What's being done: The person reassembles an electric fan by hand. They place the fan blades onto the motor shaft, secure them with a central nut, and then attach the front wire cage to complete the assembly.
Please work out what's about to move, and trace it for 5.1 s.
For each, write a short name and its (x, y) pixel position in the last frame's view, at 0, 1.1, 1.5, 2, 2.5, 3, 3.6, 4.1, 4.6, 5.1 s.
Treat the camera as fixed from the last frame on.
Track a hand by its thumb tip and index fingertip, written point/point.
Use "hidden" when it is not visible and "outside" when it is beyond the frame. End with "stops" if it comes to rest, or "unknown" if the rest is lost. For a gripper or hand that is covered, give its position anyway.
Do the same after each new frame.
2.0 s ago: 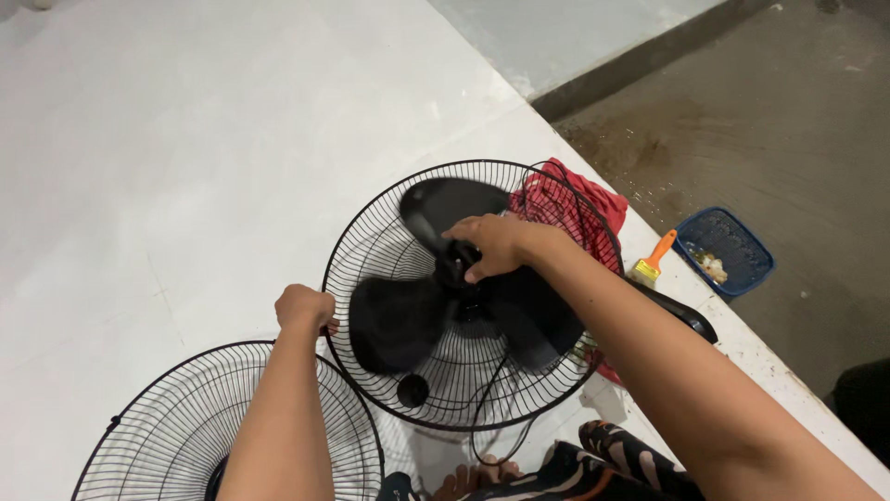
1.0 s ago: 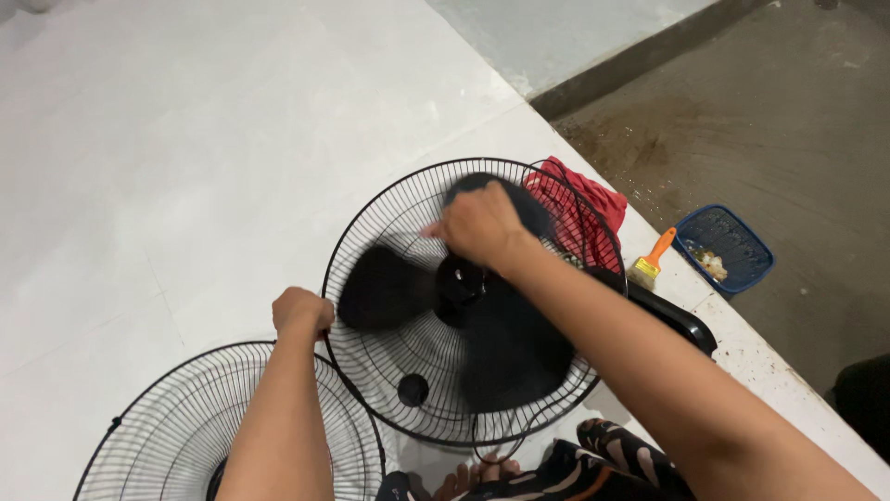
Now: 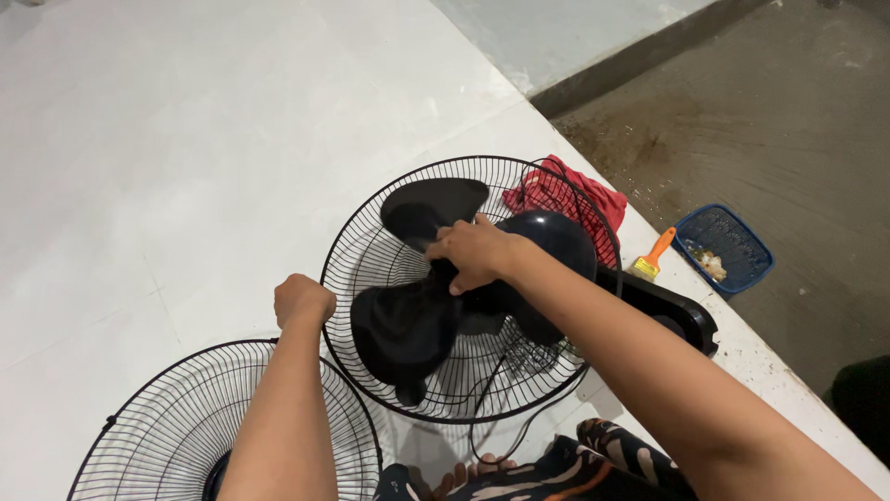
black three-blade fan propeller: (448, 270) (445, 261) (445, 255) (445, 262) (441, 250) stops
right hand: (460, 294)/(428, 257) (472, 259)/(434, 240) (448, 272)/(443, 247) (459, 277)/(439, 244) (438, 198)/(475, 212) (451, 211)/(473, 217) (454, 213)/(474, 217) (456, 213)/(476, 218) (441, 218)/(459, 221) (475, 226)/(460, 218)

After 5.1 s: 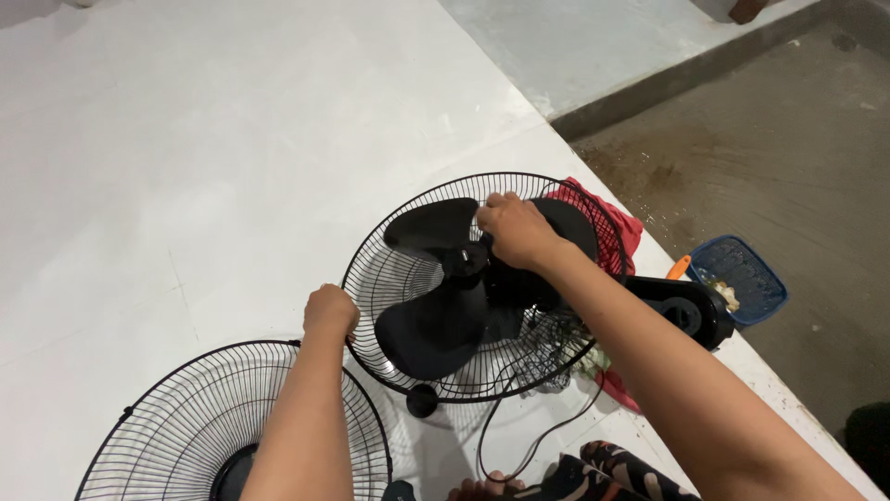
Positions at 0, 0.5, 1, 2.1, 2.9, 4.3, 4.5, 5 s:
black three-blade fan propeller: (467, 259) (456, 257) (470, 258) (463, 253) (467, 245) (453, 247) (468, 248) (470, 247)
left hand: (343, 318)/(335, 306) (356, 321)/(338, 314) (343, 294)/(359, 298) (339, 270)/(364, 280) (338, 267)/(362, 277) (337, 273)/(358, 282) (342, 273)/(357, 284) (346, 273)/(360, 282)
right hand: (498, 238)/(484, 230) (486, 278)/(465, 243) (490, 272)/(458, 237) (478, 257)/(445, 236) (483, 260)/(454, 231) (444, 256)/(446, 226) (413, 273)/(415, 262) (385, 417)/(388, 394)

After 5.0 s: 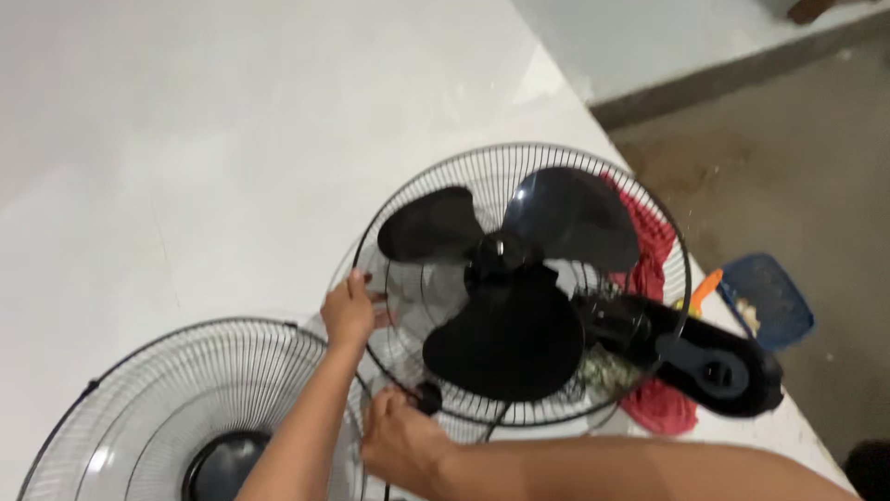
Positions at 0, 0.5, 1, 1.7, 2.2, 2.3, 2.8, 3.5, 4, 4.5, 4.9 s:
black fan body with rear wire cage: (520, 284) (515, 265) (521, 295) (525, 247) (509, 233) (505, 230) (505, 255) (488, 234) (490, 247) (499, 235) (525, 246)
black three-blade fan propeller: (501, 253) (493, 242) (500, 268) (502, 219) (487, 211) (484, 209) (489, 235) (478, 212) (482, 228) (487, 212) (500, 236)
round black blade nut: (427, 398) (427, 398) (427, 398) (427, 398) (427, 398) (427, 398) (427, 398) (423, 445) (412, 470) (409, 388) (536, 278)
left hand: (355, 272)/(369, 282) (353, 284)/(363, 292) (370, 309)/(373, 317) (382, 273)/(378, 295) (378, 273)/(381, 298) (375, 277)/(383, 299) (367, 304)/(387, 321) (370, 268)/(397, 282) (377, 276)/(399, 291) (388, 286)/(397, 294) (413, 333)/(424, 328)
right hand: (393, 450)/(396, 422) (441, 402)/(427, 380) (390, 435)/(375, 397) (390, 354)/(368, 314) (425, 362)/(392, 317) (427, 372)/(396, 330) (443, 479)/(426, 451) (439, 478)/(415, 434) (422, 483)/(413, 473) (412, 405)/(416, 388) (534, 304)/(560, 262)

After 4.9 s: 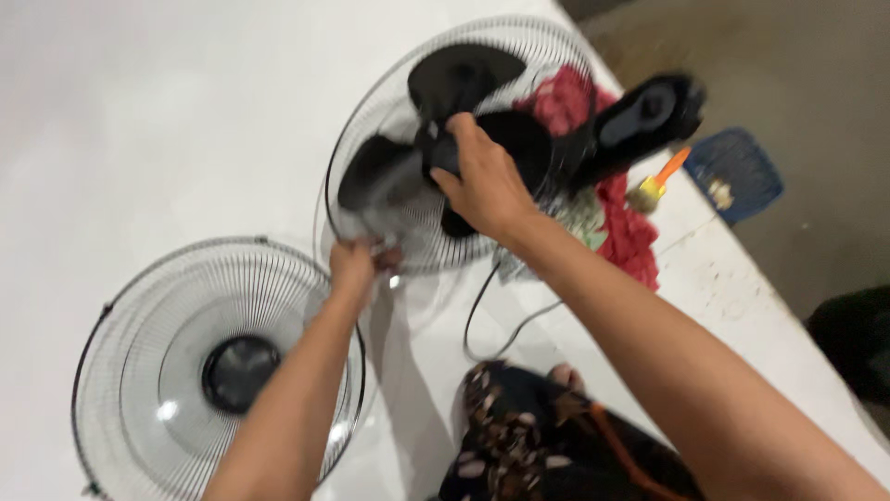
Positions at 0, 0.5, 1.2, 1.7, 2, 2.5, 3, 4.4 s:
black fan body with rear wire cage: (463, 150) (477, 232) (490, 170) (511, 135) (532, 126) (482, 199) (480, 192) (475, 147)
black three-blade fan propeller: (438, 143) (467, 228) (488, 153) (527, 115) (544, 109) (473, 191) (462, 178) (456, 133)
round black blade nut: (444, 156) (487, 173) (508, 121) (549, 124) (559, 108) (473, 163) (460, 156) (452, 128)
left hand: (368, 241)/(380, 237) (351, 291)/(340, 280) (348, 196)/(359, 197) (388, 157)/(385, 155) (403, 146)/(399, 139) (343, 206)/(346, 204) (347, 197)/(352, 198) (440, 194)/(425, 139)
right hand: (438, 175)/(453, 132) (476, 181)/(479, 146) (504, 121)/(503, 88) (550, 114)/(547, 86) (561, 100)/(560, 68) (482, 155)/(478, 131) (465, 150)/(463, 122) (458, 127)/(462, 102)

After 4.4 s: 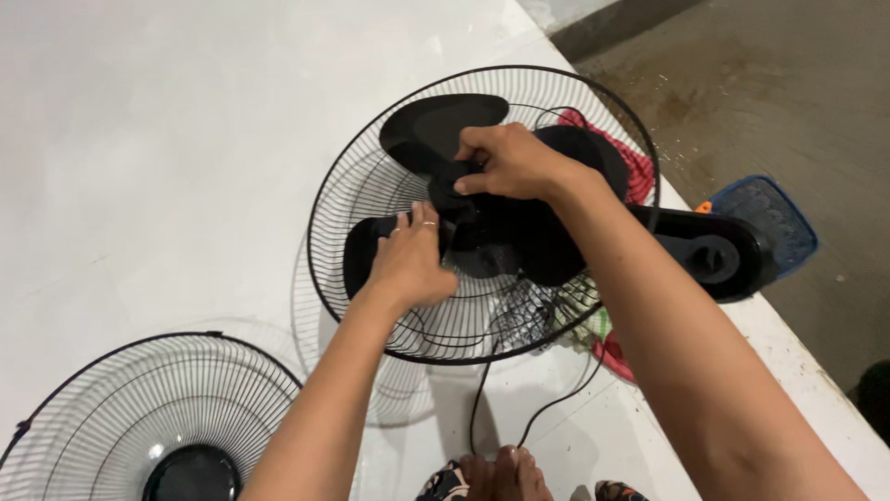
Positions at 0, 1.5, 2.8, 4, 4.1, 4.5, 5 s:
left hand: (439, 276)/(419, 204) (423, 268)/(422, 203) (414, 261)/(420, 204) (412, 259)/(419, 211) (412, 261)/(418, 226) (413, 257)/(421, 231) (410, 254)/(425, 201)
right hand: (461, 193)/(466, 160) (457, 180)/(439, 150) (449, 195)/(441, 171) (433, 203)/(455, 181) (427, 210)/(463, 180) (411, 205)/(475, 190) (467, 188)/(445, 176)

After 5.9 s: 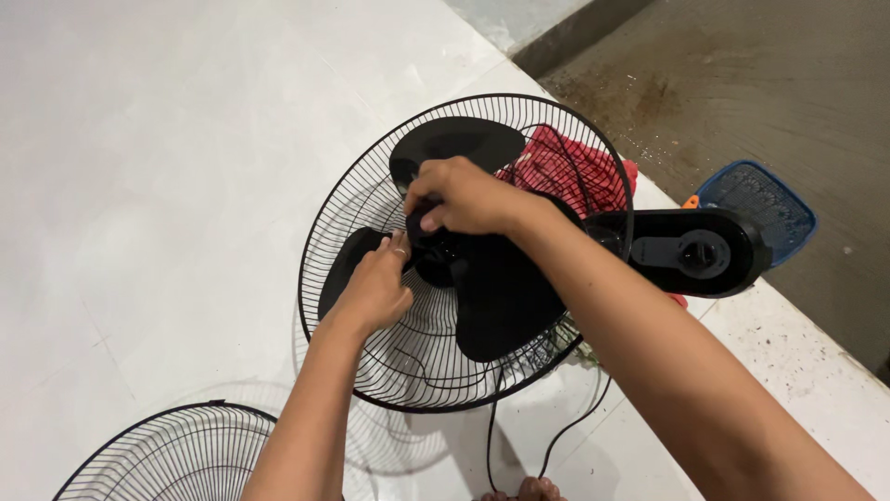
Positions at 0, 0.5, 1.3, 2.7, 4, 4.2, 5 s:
round black blade nut: (424, 221) (430, 192) (420, 202) (421, 217) (420, 223) (419, 229) (417, 231)
right hand: (427, 227)/(410, 208) (432, 173)/(429, 190) (415, 187)/(416, 192) (413, 210)/(407, 201) (420, 227)/(422, 214) (415, 232)/(424, 213) (388, 237)/(432, 220)

